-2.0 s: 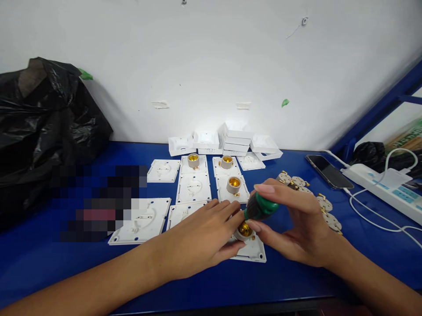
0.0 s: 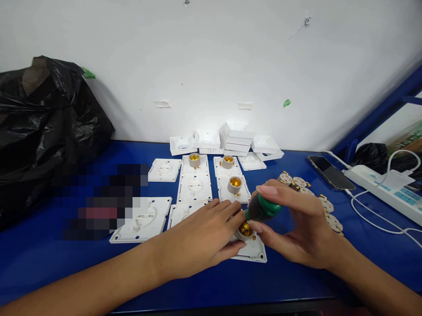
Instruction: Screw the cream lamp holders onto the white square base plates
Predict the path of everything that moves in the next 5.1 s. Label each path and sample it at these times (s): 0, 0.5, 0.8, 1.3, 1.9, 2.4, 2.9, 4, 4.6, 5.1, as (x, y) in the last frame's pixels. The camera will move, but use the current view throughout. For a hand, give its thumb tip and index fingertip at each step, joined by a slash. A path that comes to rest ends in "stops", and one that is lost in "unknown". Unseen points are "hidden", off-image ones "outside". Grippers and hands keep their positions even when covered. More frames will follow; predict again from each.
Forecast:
left hand: (246, 244)/(242, 239) (247, 243)/(242, 241) (245, 244)/(243, 240) (243, 244)/(248, 232) (244, 243)/(248, 232) (248, 242)/(254, 228) (248, 244)/(255, 227) (247, 244)/(258, 225) (245, 245)/(252, 227) (244, 244)/(244, 240)
right hand: (255, 222)/(266, 186) (254, 223)/(263, 186) (255, 223)/(262, 187) (256, 226)/(254, 195) (256, 226)/(255, 196) (257, 226)/(255, 198) (255, 226)/(252, 195) stops

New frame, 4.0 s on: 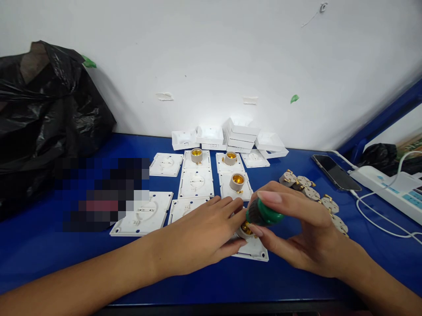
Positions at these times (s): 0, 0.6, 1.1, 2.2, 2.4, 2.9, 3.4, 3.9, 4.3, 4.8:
left hand: (248, 242)/(260, 223) (246, 243)/(254, 225) (245, 242)/(245, 237) (245, 243)/(248, 230) (244, 243)/(249, 233) (244, 243)/(249, 230) stops

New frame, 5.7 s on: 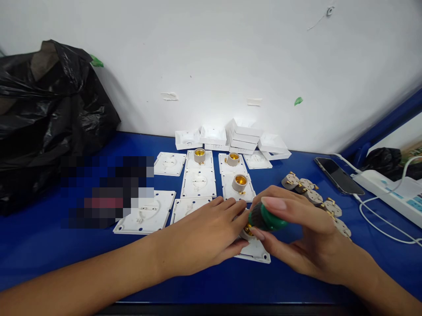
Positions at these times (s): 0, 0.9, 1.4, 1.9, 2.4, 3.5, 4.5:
right hand: (262, 228)/(265, 200) (260, 229)/(260, 199) (261, 230)/(260, 199) (262, 230)/(257, 202) (262, 232)/(255, 205) (262, 234)/(257, 207) (262, 233)/(258, 206)

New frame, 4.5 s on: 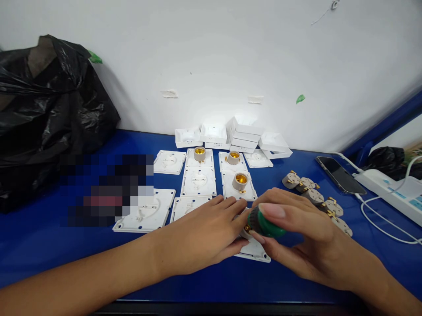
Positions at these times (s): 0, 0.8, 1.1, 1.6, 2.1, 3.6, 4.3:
right hand: (262, 232)/(259, 206) (261, 234)/(253, 207) (262, 236)/(254, 209) (262, 238)/(256, 208) (262, 236)/(256, 207) (264, 238)/(252, 204) (262, 238)/(240, 221)

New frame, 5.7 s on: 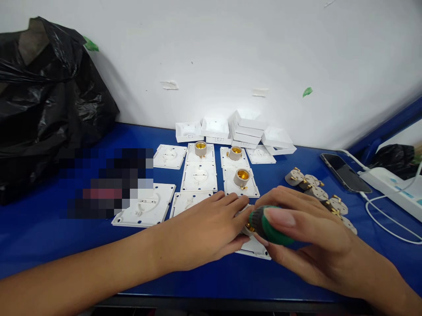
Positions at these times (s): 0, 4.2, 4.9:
green and black screwdriver: (269, 225) (276, 218) (292, 188)
right hand: (265, 235)/(243, 222) (271, 228)/(261, 209) (270, 190)/(296, 168)

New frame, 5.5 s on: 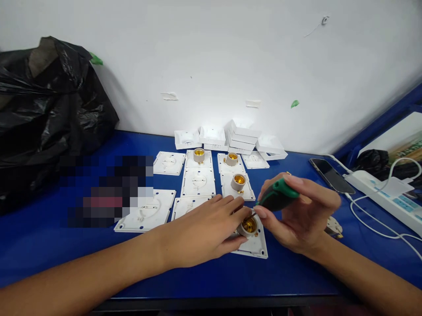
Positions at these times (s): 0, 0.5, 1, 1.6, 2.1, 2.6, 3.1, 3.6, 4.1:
green and black screwdriver: (274, 197) (277, 195) (297, 213) (283, 211) (274, 199) (275, 202) (280, 208) stops
cream lamp holder with brass socket: (249, 226) (249, 227) (251, 238) stops
left hand: (247, 241)/(248, 229) (246, 243)/(246, 232) (251, 253)/(245, 238) (251, 255)/(246, 240) (252, 257)/(245, 240) (250, 255)/(245, 238) (251, 256)/(245, 239) (250, 256)/(242, 240) (249, 255)/(242, 240)
right hand: (256, 209)/(295, 184) (255, 207)/(297, 184) (267, 229)/(305, 200) (257, 217)/(289, 186) (256, 219)/(283, 170) (254, 215)/(294, 185) (255, 215)/(301, 183) (258, 212)/(300, 196) (259, 213)/(294, 185)

